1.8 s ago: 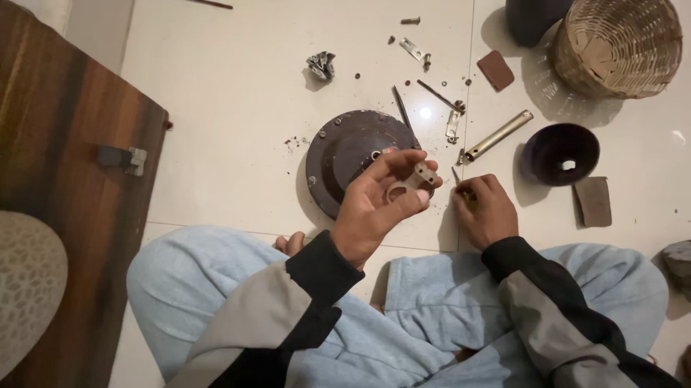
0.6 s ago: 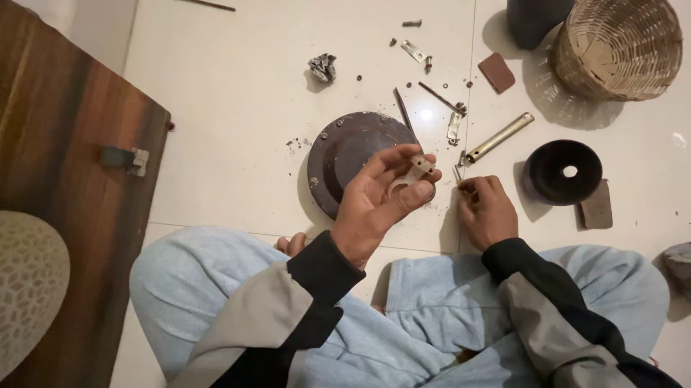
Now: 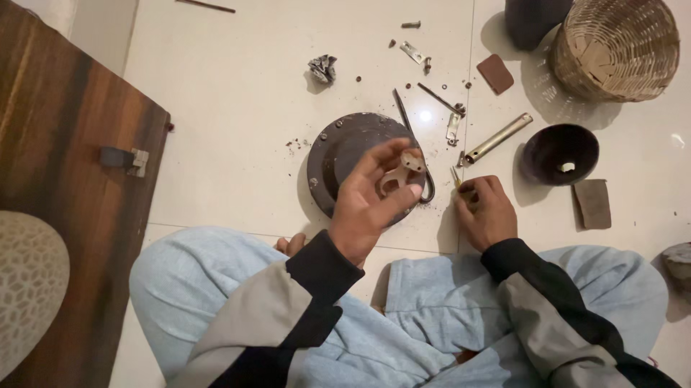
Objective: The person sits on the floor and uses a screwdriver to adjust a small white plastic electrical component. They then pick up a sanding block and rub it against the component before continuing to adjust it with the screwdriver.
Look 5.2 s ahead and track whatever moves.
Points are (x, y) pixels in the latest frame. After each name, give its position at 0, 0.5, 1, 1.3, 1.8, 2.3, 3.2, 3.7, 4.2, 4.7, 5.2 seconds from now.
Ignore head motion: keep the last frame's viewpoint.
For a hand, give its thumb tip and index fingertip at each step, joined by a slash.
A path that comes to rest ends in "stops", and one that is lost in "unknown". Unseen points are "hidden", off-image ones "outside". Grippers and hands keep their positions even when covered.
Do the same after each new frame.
white plastic ring-shaped connector: (403, 172) (391, 174) (356, 153) (352, 159) (366, 173) (375, 177) (369, 174) (353, 173) (341, 171) (365, 159) (355, 156)
small flat metal bracket: (411, 52) (411, 52) (411, 52) (411, 52) (411, 52) (412, 51) (407, 65) stops
tiny dark screw: hidden hidden hidden hidden hidden hidden hidden (448, 148) (433, 152) (402, 149) (387, 158)
left hand: (415, 193)/(407, 144) (404, 183)/(397, 150) (357, 150)/(344, 130) (351, 155)/(346, 136) (362, 166)/(360, 153) (370, 168)/(372, 157) (367, 165)/(371, 157) (348, 160)/(358, 151) (351, 160)/(347, 150) (369, 163)/(378, 139) (364, 160)/(367, 138)
right hand: (457, 198)/(463, 191) (461, 196)/(466, 187) (429, 186)/(432, 177) (447, 153)/(445, 147) (442, 116)/(443, 96) (426, 92)/(436, 63) (481, 131)/(477, 119) (455, 156)/(453, 148) (441, 153)/(438, 148) (409, 154)/(405, 149) (393, 164)/(393, 158)

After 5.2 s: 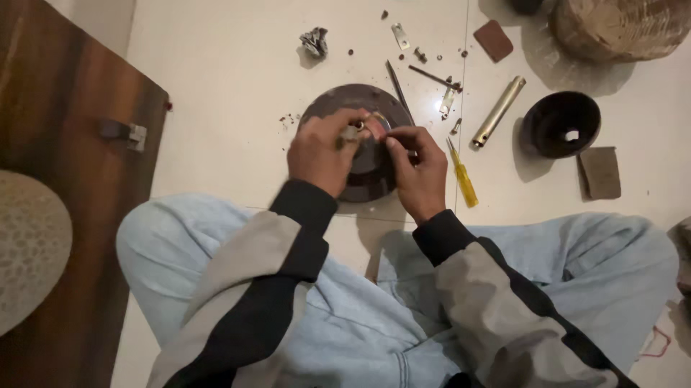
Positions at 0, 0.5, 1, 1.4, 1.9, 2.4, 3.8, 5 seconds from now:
white plastic ring-shaped connector: (351, 133) (333, 130) (329, 129) (339, 146) (353, 152) (367, 147) (385, 145) (446, 96)
tiny dark screw: (385, 136) (381, 138) (375, 137) (373, 142) (373, 149) hidden hidden hidden
left hand: (360, 137)/(362, 114) (351, 128)/(352, 111) (353, 133)/(350, 117) (324, 133)/(339, 117) (344, 148)/(347, 131) (362, 153)/(347, 142) (266, 128)/(267, 121) (442, 178)/(443, 171)
right hand: (392, 141)/(391, 136) (387, 143)/(387, 137) (380, 142)/(380, 136) (379, 148)/(378, 141) (378, 153)/(375, 147) (392, 142)/(387, 138) (412, 127)/(408, 123) (482, 85)/(476, 79)

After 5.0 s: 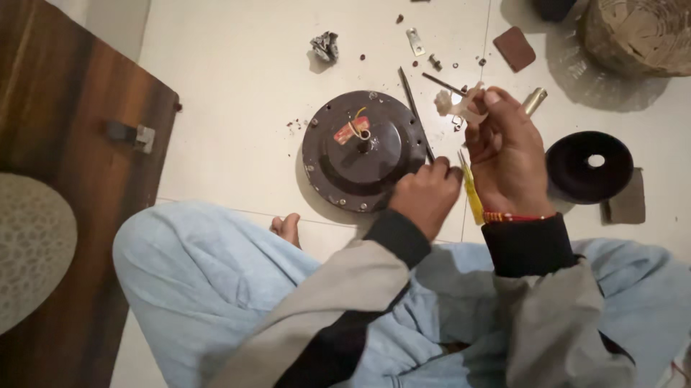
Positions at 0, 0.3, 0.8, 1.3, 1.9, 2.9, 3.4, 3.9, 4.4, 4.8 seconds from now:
white plastic ring-shaped connector: (460, 106) (463, 110) (385, 149) (363, 138) (345, 129) (348, 131) stops
left hand: (453, 188)/(454, 180) (443, 182)/(446, 171) (368, 159)/(354, 127) (360, 153)/(351, 125) (339, 149)/(330, 125) (345, 152)/(335, 124) (347, 154)/(332, 126) stops
right hand: (498, 96)/(492, 88) (497, 104)/(488, 100) (406, 123)/(399, 124) (386, 118)/(378, 115) (367, 142)/(363, 137) (360, 151)/(353, 145) (359, 151)/(357, 146) (358, 154)/(358, 148) (358, 152)/(360, 144) (359, 149)/(361, 144)

